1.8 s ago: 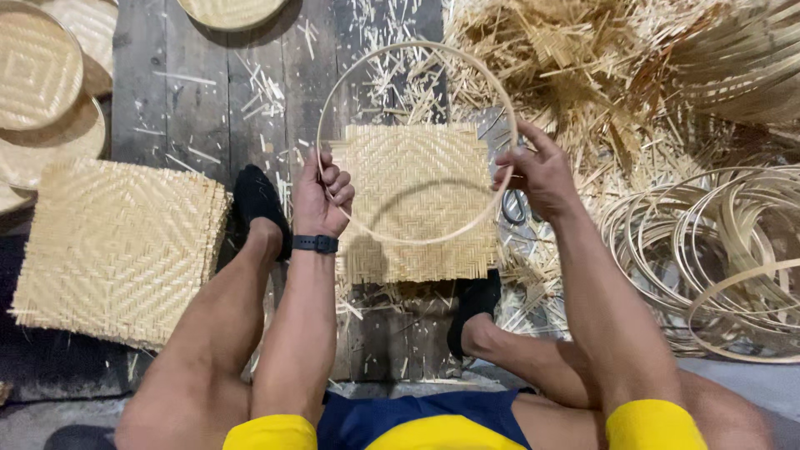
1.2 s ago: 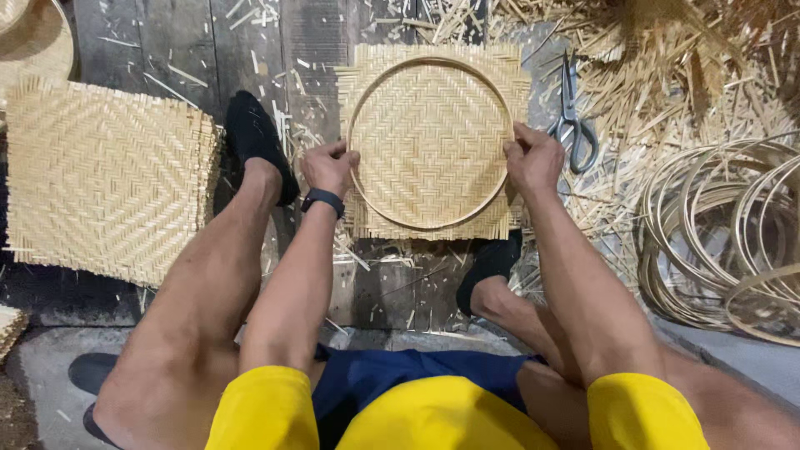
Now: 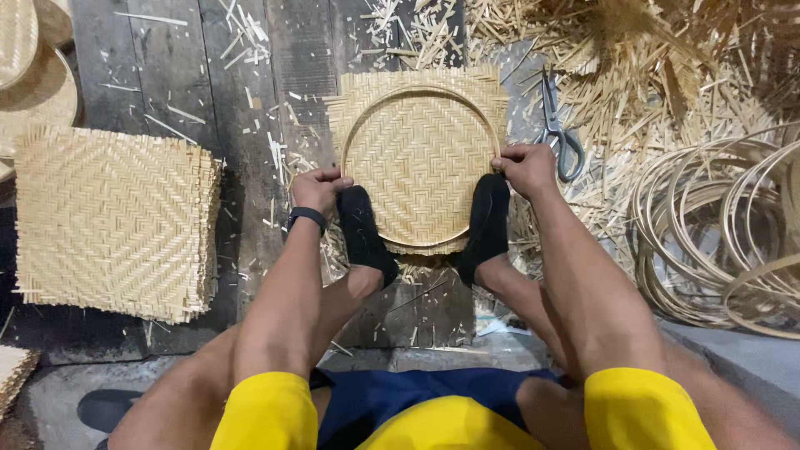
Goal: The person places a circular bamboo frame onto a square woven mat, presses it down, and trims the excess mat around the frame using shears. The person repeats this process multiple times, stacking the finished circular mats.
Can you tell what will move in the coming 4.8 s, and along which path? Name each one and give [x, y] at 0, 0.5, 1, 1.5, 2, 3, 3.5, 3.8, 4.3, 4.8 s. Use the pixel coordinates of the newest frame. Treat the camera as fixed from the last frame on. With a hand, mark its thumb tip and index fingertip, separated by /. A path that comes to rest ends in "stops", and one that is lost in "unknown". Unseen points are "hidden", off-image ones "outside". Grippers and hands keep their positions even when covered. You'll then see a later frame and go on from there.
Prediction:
thin bamboo hoop: [420, 165] [430, 122] [434, 116] [433, 101] [430, 125] [432, 158] [450, 115] [450, 115] [412, 138] [419, 191]
woven bamboo mat: [420, 162] [434, 145] [436, 139] [433, 145] [428, 153] [430, 166] [448, 114] [448, 114] [407, 141] [416, 192]
left hand: [348, 180]/[342, 173] [420, 66]/[416, 57] [412, 70]/[409, 64] [420, 72]/[415, 85] [414, 80]/[410, 97] [380, 112]/[378, 119] [317, 88]/[331, 101] [345, 105]/[348, 116] [275, 137]/[302, 129] [357, 182]/[330, 175]
right hand: [496, 162]/[501, 155] [401, 226]/[401, 177] [403, 219]/[397, 190] [443, 75]/[441, 74] [476, 92]/[475, 114] [485, 106]/[484, 124] [673, 63]/[683, 93] [528, 134]/[537, 129] [526, 126]/[500, 123] [453, 166]/[480, 136]

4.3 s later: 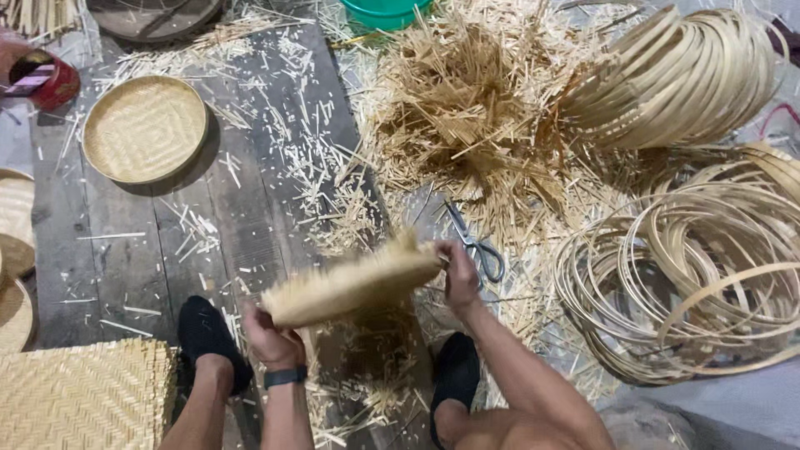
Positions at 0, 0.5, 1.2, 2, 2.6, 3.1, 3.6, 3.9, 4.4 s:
thin bamboo hoop: [354, 288] [375, 324] [381, 318] [377, 298] [376, 301] [379, 300] [382, 302] [379, 307] [375, 300]
woven bamboo mat: [354, 288] [376, 324] [383, 320] [378, 303] [378, 306] [380, 304] [383, 307] [380, 312] [375, 302]
metal shears: [471, 244] [471, 244] [471, 244] [488, 271] [467, 293] [467, 280] [454, 271] stops
left hand: [250, 303]/[273, 289] [330, 322]/[306, 322] [366, 336]/[345, 304] [426, 318]/[406, 278] [425, 324]/[407, 280] [419, 336]/[415, 288] [403, 354]/[423, 306] [393, 366]/[421, 323] [403, 358]/[394, 308]
right hand: [456, 247]/[436, 248] [408, 291]/[424, 261] [402, 320]/[391, 283] [495, 301]/[498, 289] [477, 304]/[490, 305] [473, 285]/[483, 279] [456, 285]/[467, 271] [470, 283]/[477, 274] [465, 277]/[478, 274]

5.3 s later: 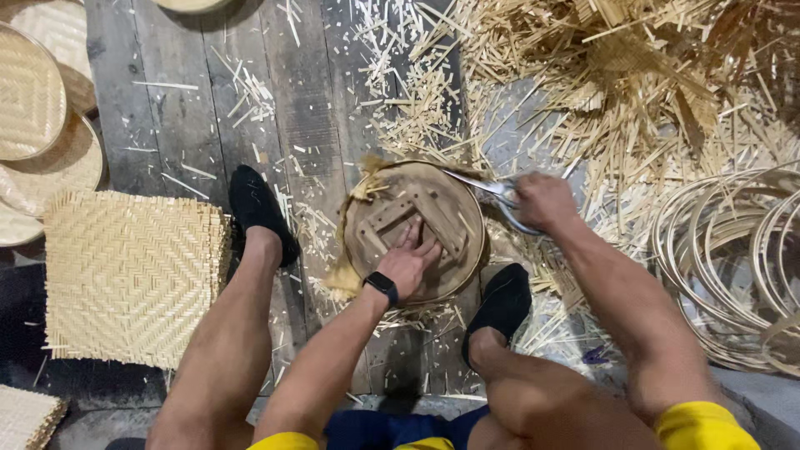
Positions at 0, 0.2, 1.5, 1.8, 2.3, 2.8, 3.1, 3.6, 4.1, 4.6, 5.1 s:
metal shears: [501, 193] [507, 199] [493, 198] [469, 188] [471, 193] [464, 181] [497, 195] [498, 196] [496, 194] [535, 189] [573, 177]
left hand: [425, 272]/[444, 240] [421, 283]/[441, 251] [436, 276]/[436, 216] [433, 280]/[438, 219] [412, 288]/[443, 235] [447, 248]/[417, 214] [438, 269]/[423, 222] [427, 285]/[434, 232] [412, 278]/[435, 244] [401, 286]/[434, 252] [436, 178]/[432, 169]
right hand: [513, 201]/[523, 195] [505, 208]/[526, 190] [506, 210]/[515, 202] [482, 193]/[504, 180] [480, 197]/[497, 180] [484, 198]/[501, 187] [507, 203]/[525, 194] [507, 205]/[531, 198] [501, 208]/[535, 208] [528, 190]/[547, 198] [484, 216]/[486, 214]

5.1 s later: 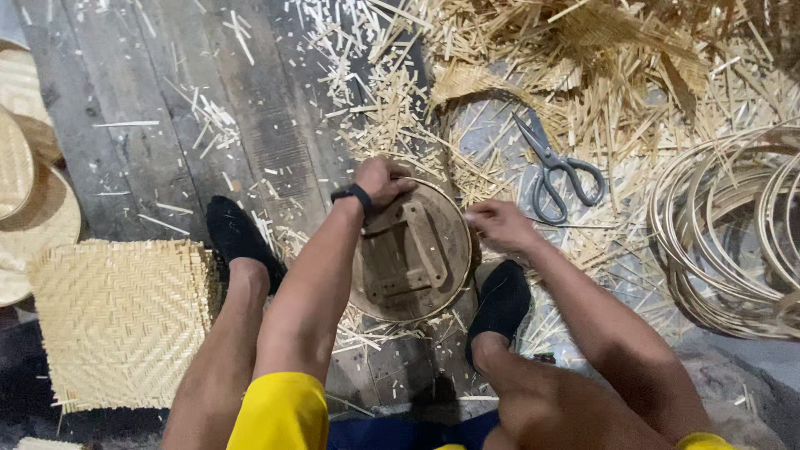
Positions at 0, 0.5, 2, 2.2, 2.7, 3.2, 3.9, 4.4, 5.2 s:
thin bamboo hoop: [405, 247] [405, 250] [396, 223] [397, 222] [372, 236] [408, 238] [229, 93] [125, 20] [125, 20]
woven bamboo mat: [405, 247] [405, 250] [396, 223] [397, 222] [372, 236] [406, 231] [229, 93] [125, 20] [125, 20]
round wooden mold: [405, 249] [405, 251] [403, 212] [404, 212] [387, 212] [436, 237] [483, 271] [399, 217] [411, 218]
woven bamboo mat: [120, 324] [120, 324] [120, 324] [120, 324] [120, 324] [120, 324] [120, 324] [96, 333] outside
left hand: [411, 185]/[407, 176] [407, 182]/[400, 177] [403, 285]/[399, 289] [404, 284]/[399, 289] [353, 266]/[341, 274] [359, 261]/[348, 223] [276, 187]/[276, 176] [201, 312]/[119, 302] [44, 361]/[44, 370]
right hand: [465, 218]/[468, 215] [457, 220]/[464, 221] [473, 230]/[478, 232] [473, 228]/[479, 231] [412, 242]/[429, 211] [449, 235]/[436, 216] [521, 261]/[506, 242] [467, 221]/[458, 200] [465, 250]/[457, 239]

